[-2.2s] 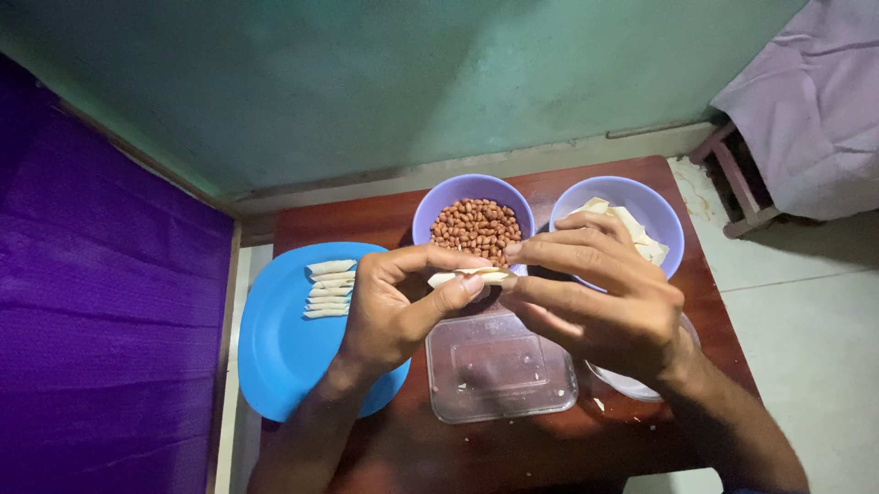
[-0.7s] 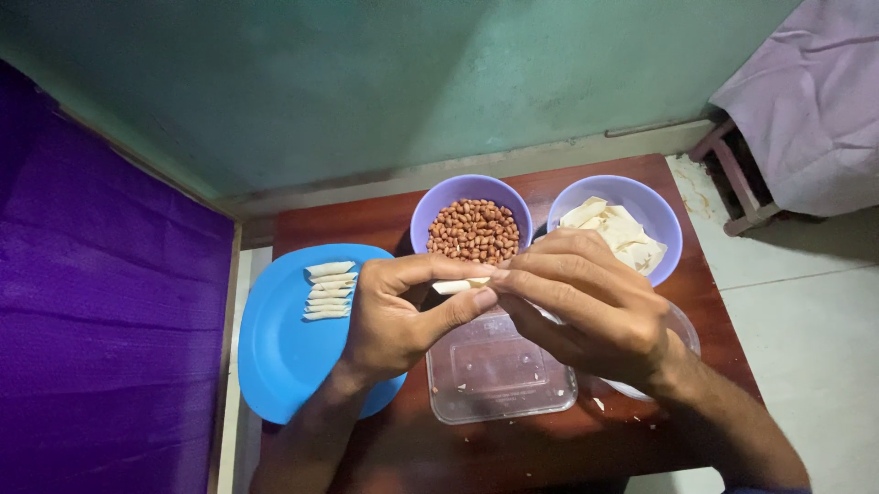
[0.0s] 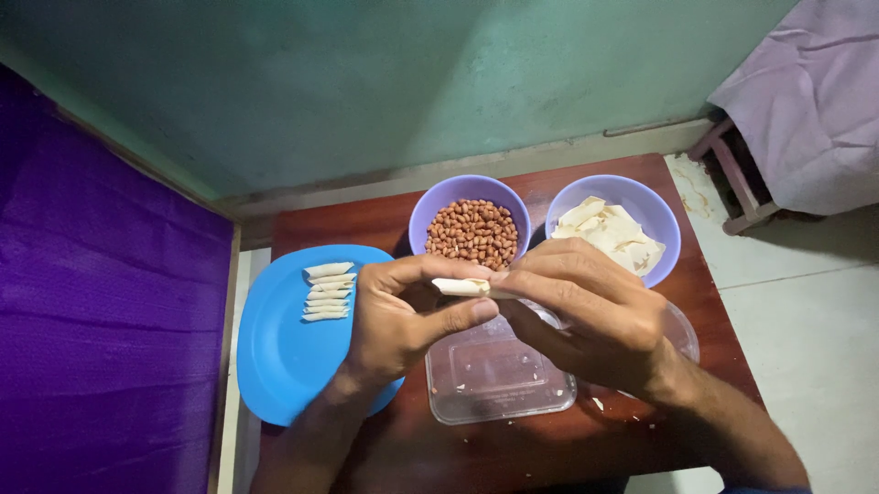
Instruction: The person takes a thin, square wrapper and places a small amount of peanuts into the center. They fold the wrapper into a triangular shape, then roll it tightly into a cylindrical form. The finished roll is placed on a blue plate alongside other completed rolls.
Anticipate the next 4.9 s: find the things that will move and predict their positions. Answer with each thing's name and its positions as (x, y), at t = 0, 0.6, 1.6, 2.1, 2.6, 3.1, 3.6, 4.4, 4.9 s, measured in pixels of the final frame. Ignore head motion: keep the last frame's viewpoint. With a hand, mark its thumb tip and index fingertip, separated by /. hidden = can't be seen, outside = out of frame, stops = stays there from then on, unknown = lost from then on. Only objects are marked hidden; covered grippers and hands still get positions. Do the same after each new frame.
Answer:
rolled pastry wrapper with peanuts: (475, 288) (475, 276) (477, 271) (481, 273) (495, 280) (501, 283) (499, 282) (506, 303) (501, 299)
left hand: (490, 314)/(483, 276) (484, 290)/(483, 278) (486, 285)/(497, 275) (484, 290)/(500, 263) (500, 290)/(511, 281) (506, 295)/(513, 305) (504, 293)/(509, 305) (508, 313)/(515, 310) (506, 313)/(517, 306)
right hand: (500, 292)/(501, 279) (497, 294)/(498, 279) (511, 285)/(506, 275) (512, 292)/(509, 267) (609, 328)/(607, 308) (620, 354)/(608, 342) (583, 366)/(572, 337) (557, 344)/(559, 332) (552, 353)/(545, 341)

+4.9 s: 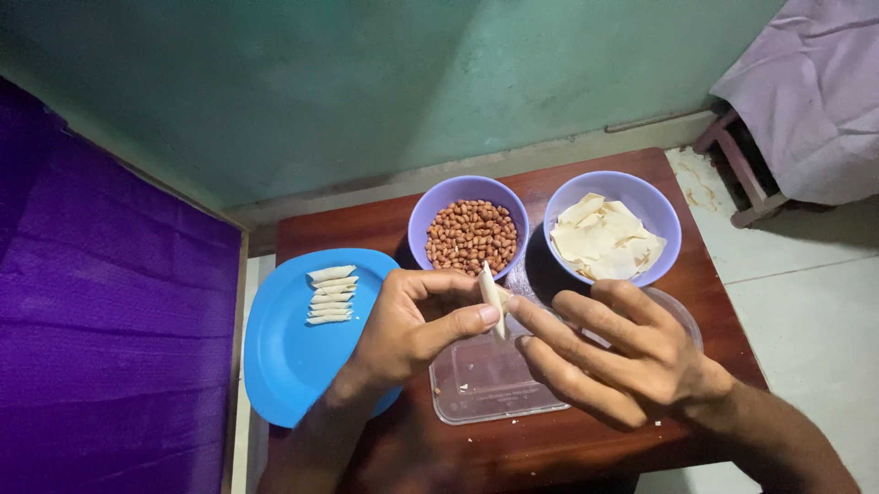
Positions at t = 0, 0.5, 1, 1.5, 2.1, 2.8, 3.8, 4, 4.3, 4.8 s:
rolled pastry wrapper with peanuts: (492, 299) (491, 295) (493, 294) (489, 291) (486, 297) (465, 316) (456, 314) (467, 320) (488, 318) (494, 306)
left hand: (496, 313)/(508, 306) (492, 310)/(502, 303) (493, 307)/(503, 307) (491, 304)/(501, 298) (490, 307)/(496, 304) (471, 330)/(473, 317) (448, 330)/(476, 321) (463, 338)/(490, 319) (488, 346)/(506, 313) (506, 335)/(507, 302)
right hand: (539, 351)/(533, 339) (537, 338)/(539, 323) (545, 349)/(534, 326) (545, 349)/(535, 326) (543, 293)/(523, 296) (529, 325)/(526, 314) (540, 316)/(539, 306) (548, 332)/(549, 322) (552, 367)/(548, 350) (533, 358)/(530, 329)

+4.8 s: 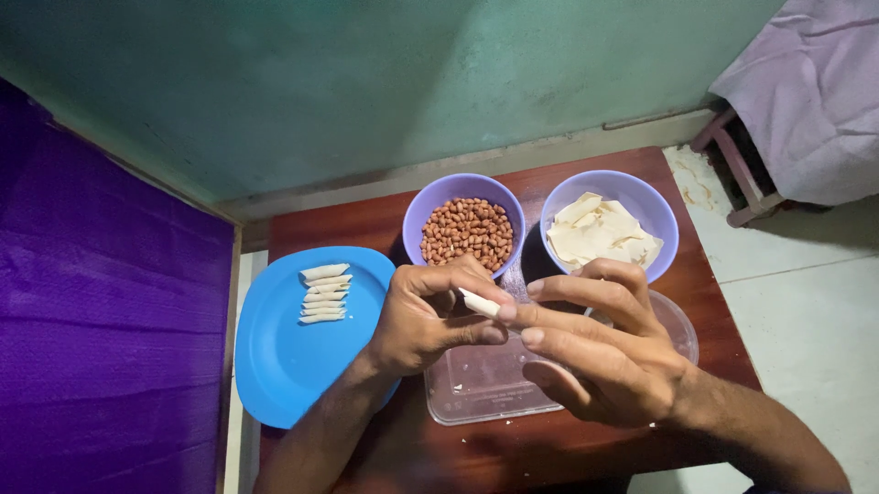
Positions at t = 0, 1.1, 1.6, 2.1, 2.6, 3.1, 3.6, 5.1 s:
rolled pastry wrapper with peanuts: (492, 309) (495, 307) (501, 305) (505, 309) (506, 310) (502, 310) (515, 304) (519, 304)
left hand: (503, 338)/(505, 304) (506, 328)/(505, 296) (505, 324)/(500, 291) (511, 331)/(507, 297) (511, 321)/(501, 296) (512, 323)/(495, 295) (499, 317)/(472, 270) (483, 312)/(482, 321)
right hand: (532, 362)/(529, 334) (532, 361)/(537, 334) (523, 329)/(554, 304) (525, 331)/(572, 328) (530, 326)/(568, 312) (524, 330)/(564, 295) (548, 322)/(587, 275) (544, 311)/(575, 260)

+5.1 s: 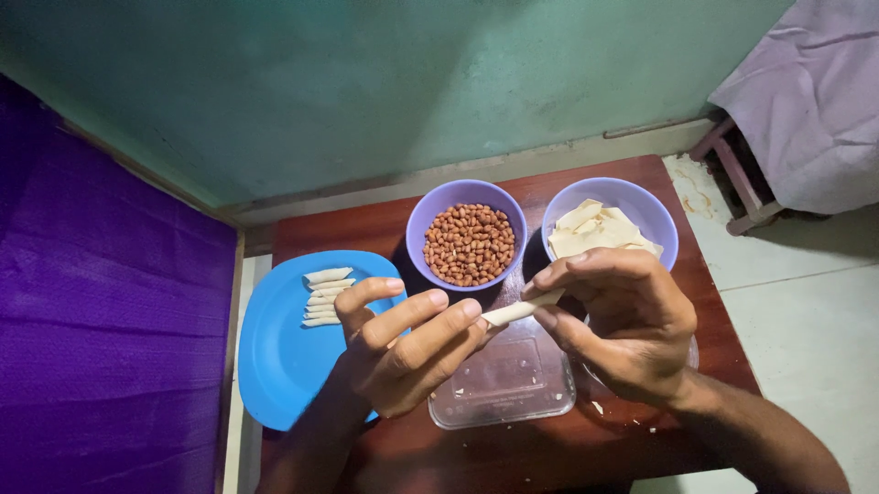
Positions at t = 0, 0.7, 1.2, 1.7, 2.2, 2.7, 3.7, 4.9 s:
rolled pastry wrapper with peanuts: (519, 310) (513, 313) (507, 319) (501, 313) (485, 316) stops
left hand: (484, 318)/(483, 327) (489, 322)/(476, 326) (516, 340)/(471, 317) (508, 324)/(490, 306) (500, 328)/(482, 307) stops
right hand: (544, 318)/(575, 267) (535, 325)/(566, 275) (531, 337)/(560, 280) (554, 314)/(575, 267) (538, 346)/(564, 335) (538, 344)/(569, 339) (544, 350)/(547, 365) (547, 369)/(536, 357)

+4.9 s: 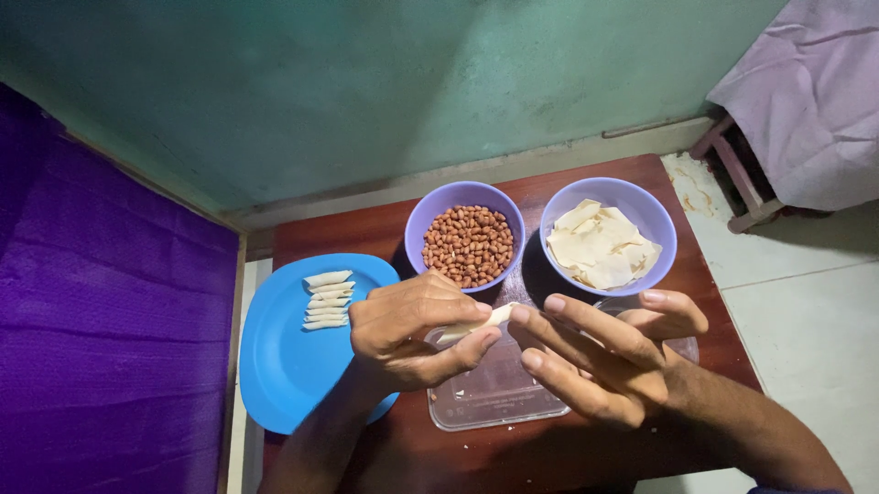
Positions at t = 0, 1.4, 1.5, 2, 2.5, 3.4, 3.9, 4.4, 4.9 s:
left hand: (500, 328)/(483, 310) (502, 328)/(486, 310) (501, 327)/(485, 309) (503, 325)/(488, 309) (505, 324)/(492, 310) (499, 319)/(487, 295) (507, 334)/(503, 302) (504, 329)/(502, 306) (491, 328)/(483, 318)
right hand: (545, 368)/(534, 356) (550, 403)/(546, 352) (573, 384)/(548, 345) (530, 313)/(556, 310) (529, 304)/(548, 304) (519, 339)/(534, 277) (523, 330)/(527, 275) (517, 324)/(520, 274) (512, 325)/(507, 281)

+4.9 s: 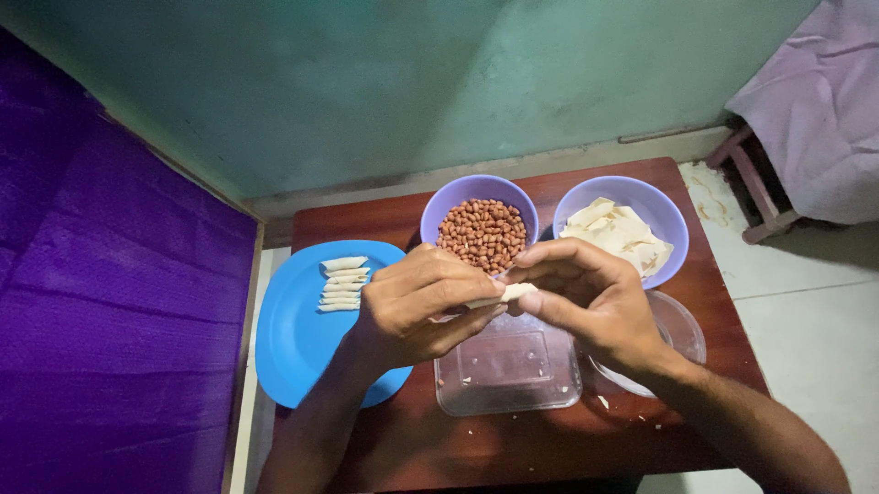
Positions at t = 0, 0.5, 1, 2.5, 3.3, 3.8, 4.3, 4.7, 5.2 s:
rolled pastry wrapper with peanuts: (500, 295) (448, 304) (281, 279) (318, 272) (396, 255) stops
left hand: (505, 302)/(498, 290) (444, 315)/(440, 296) (281, 281)/(278, 276) (316, 276)/(313, 272) (521, 225)/(529, 203) (529, 263)/(543, 204) (498, 238)/(519, 213) (493, 234)/(501, 219) (509, 224)/(503, 222)
right hand: (524, 305)/(521, 264) (461, 316)/(457, 293) (310, 285)/(303, 268) (356, 274)/(353, 264) (635, 218)/(619, 202) (681, 234)/(637, 191) (636, 249)/(624, 223) (639, 216)/(642, 209) (606, 223)/(609, 221)

